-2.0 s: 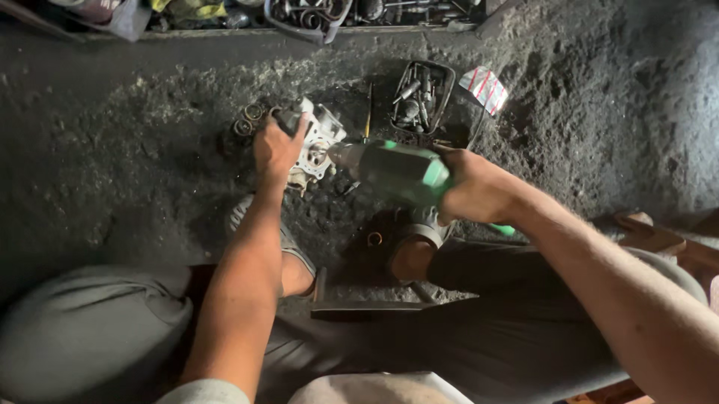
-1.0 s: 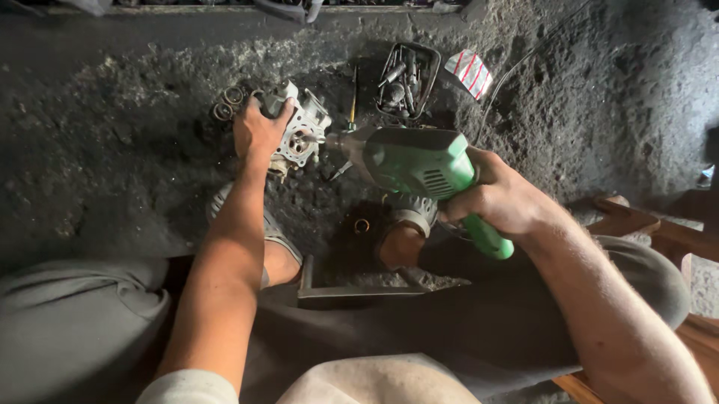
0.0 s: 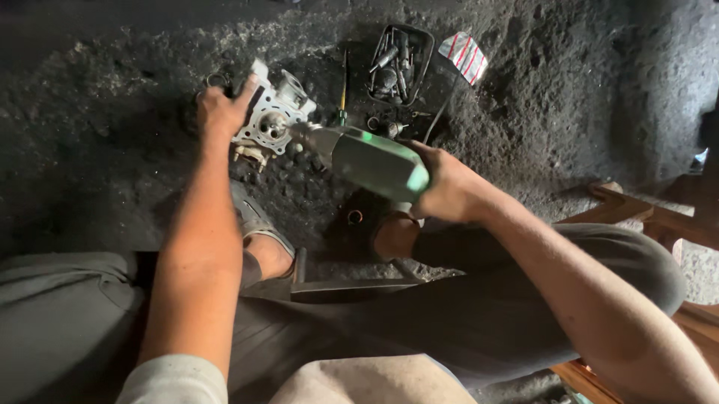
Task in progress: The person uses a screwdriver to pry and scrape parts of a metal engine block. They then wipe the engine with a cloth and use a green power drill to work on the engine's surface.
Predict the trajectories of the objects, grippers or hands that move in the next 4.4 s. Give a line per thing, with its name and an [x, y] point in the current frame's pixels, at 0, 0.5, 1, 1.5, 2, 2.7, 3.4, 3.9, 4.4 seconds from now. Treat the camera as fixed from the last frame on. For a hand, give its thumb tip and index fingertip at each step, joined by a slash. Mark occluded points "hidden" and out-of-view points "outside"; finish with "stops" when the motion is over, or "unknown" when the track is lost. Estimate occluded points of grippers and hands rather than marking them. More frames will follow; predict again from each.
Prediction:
green power drill: [375, 164] [367, 198] [351, 202] [371, 200] [379, 197] [388, 218] [398, 190] [368, 209] [382, 206]
metal engine block (cylinder head): [272, 117] [274, 118] [284, 114] [287, 108] [286, 107] [285, 111] [288, 113] [288, 114] [283, 108]
left hand: [256, 80]/[227, 96] [277, 78]/[233, 72] [297, 75]/[253, 66] [302, 70]/[256, 58] [303, 68]/[253, 49] [303, 73]/[257, 56] [304, 73]/[256, 49] [309, 77]/[261, 52] [303, 74]/[256, 47]
right hand: [413, 217]/[419, 145] [403, 237]/[383, 156] [379, 246]/[359, 177] [399, 226]/[363, 196] [406, 224]/[367, 203] [437, 271]/[403, 198] [435, 244]/[425, 167] [407, 255]/[375, 179] [411, 231]/[371, 212]

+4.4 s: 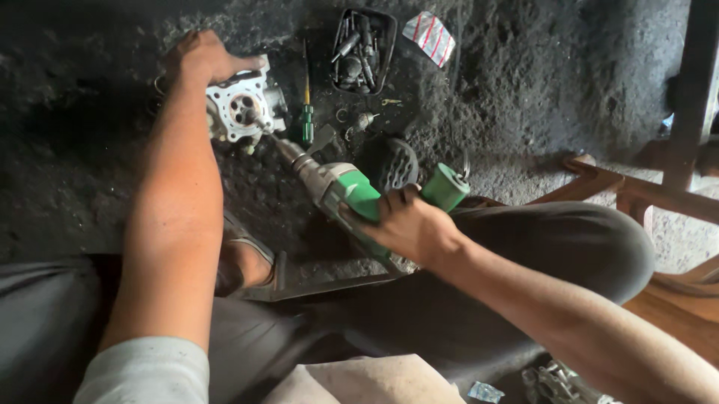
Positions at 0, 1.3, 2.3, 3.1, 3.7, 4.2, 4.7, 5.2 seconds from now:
green power drill: [356, 202] [310, 231] [315, 222] [322, 207] [333, 221] [313, 234] [303, 233] [326, 220]
metal engine block (cylinder head): [245, 105] [247, 116] [248, 119] [248, 117] [244, 115] [245, 117] stops
left hand: [261, 67]/[207, 41] [257, 104]/[219, 82] [258, 109]/[225, 95] [256, 104]/[223, 89] [252, 97]/[219, 83] [248, 95]/[213, 78] [259, 108]/[224, 95] [253, 104]/[222, 93]
right hand: [388, 225]/[345, 210] [345, 256]/[298, 230] [356, 239]/[311, 213] [350, 252]/[334, 181] [373, 267]/[361, 196] [360, 271]/[323, 201] [329, 262]/[284, 238] [348, 246]/[307, 229]

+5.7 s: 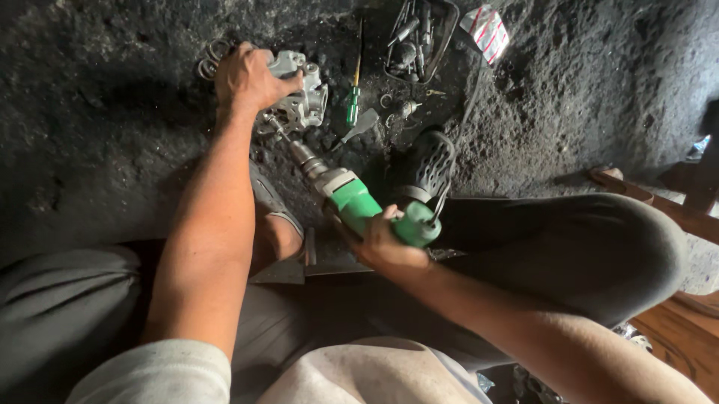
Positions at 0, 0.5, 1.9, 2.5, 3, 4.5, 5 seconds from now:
green power drill: [355, 209] [353, 206] [473, 155] [462, 169] [405, 156] outside [442, 87]
metal engine block (cylinder head): [292, 94] [296, 90] [280, 69] [271, 53] [284, 53] [298, 54] [306, 54]
left hand: [302, 81]/[269, 67] [312, 76]/[278, 54] outside/[226, 28] [223, 8]/[236, 33] [238, 13]/[243, 59] [256, 16]/[273, 65] [258, 19]/[276, 67]
right hand: [372, 235]/[338, 212] [384, 230]/[347, 204] [502, 217]/[474, 172] [496, 238]/[470, 191] [424, 203]/[427, 130] outside [510, 107]/[462, 50]

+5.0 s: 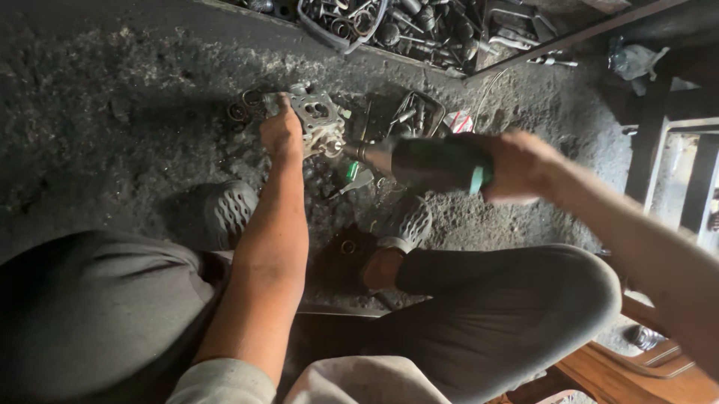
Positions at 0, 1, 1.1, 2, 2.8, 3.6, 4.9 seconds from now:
green power drill: [433, 164] [402, 198] [398, 197] [419, 75] [443, 125] [438, 211] [361, 246]
left hand: [283, 88]/[285, 127] [277, 91]/[282, 129] [277, 91]/[280, 129] [288, 93]/[294, 131] [291, 94]/[297, 129] [287, 93]/[266, 125] [290, 80]/[272, 119]
right hand: [482, 186]/[449, 140] [457, 229]/[414, 177] [451, 223]/[413, 179] [462, 104]/[448, 43] [490, 148]/[459, 75] [478, 250]/[475, 182] [379, 280]/[379, 230]

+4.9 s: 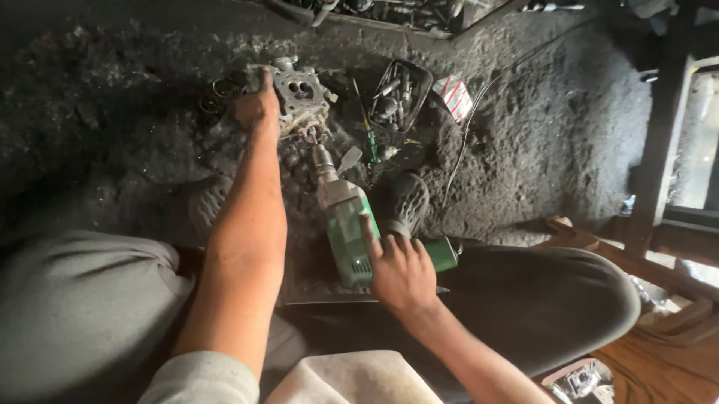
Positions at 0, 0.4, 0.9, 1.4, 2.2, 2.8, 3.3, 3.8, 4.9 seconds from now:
green power drill: [351, 230] [396, 169] [377, 206] [342, 230] [411, 162] [395, 179] [414, 148] [360, 229] [365, 223]
metal engine block (cylinder head): [297, 99] [285, 100] [274, 103] [271, 103] [270, 100] [271, 100] [272, 99] [272, 100] [276, 94]
left hand: [267, 62]/[256, 106] [252, 68]/[248, 108] [247, 71]/[234, 97] [245, 68]/[227, 93] [242, 65]/[226, 92] [245, 64]/[227, 91] [246, 63]/[226, 96] [245, 64]/[228, 88] [250, 52]/[236, 84]
right hand: [373, 263]/[367, 212] [440, 213]/[418, 169] [424, 248]/[407, 185] [373, 256]/[354, 213] [442, 196]/[424, 166] [431, 221]/[418, 177] [443, 183]/[426, 157] [388, 246]/[372, 211] [369, 257]/[370, 228]

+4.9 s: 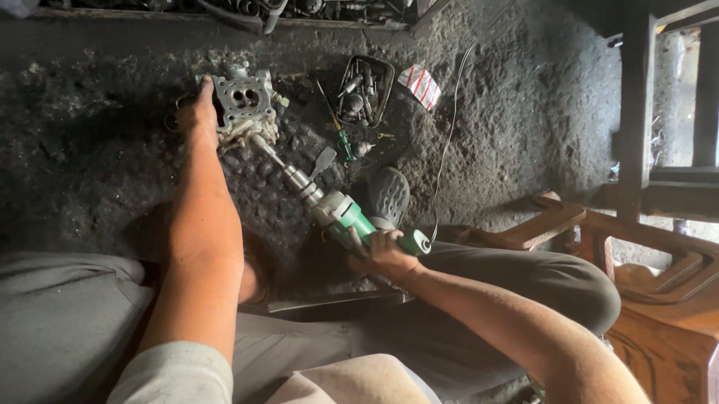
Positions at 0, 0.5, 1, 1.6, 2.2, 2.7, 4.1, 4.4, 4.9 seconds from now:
green power drill: [348, 223] [344, 226] [335, 235] [348, 218] [356, 145] [354, 199] [329, 214] [365, 225] [359, 214]
metal engine block (cylinder head): [244, 105] [252, 102] [270, 100] [275, 98] [256, 101] [250, 106] [254, 104] [269, 105] [281, 99]
left hand: [210, 67]/[203, 101] [220, 63]/[214, 104] [251, 68]/[249, 108] [259, 66]/[256, 104] [220, 61]/[214, 96] [214, 66]/[205, 79] [228, 60]/[195, 82] [248, 56]/[213, 79] [264, 57]/[238, 86]
right hand: [357, 256]/[354, 227] [377, 247]/[353, 221] [366, 275]/[352, 231] [380, 243]/[357, 205] [382, 191]/[368, 157] [377, 244]/[376, 185] [368, 227]/[333, 205] [413, 268]/[400, 204] [395, 265]/[392, 198]

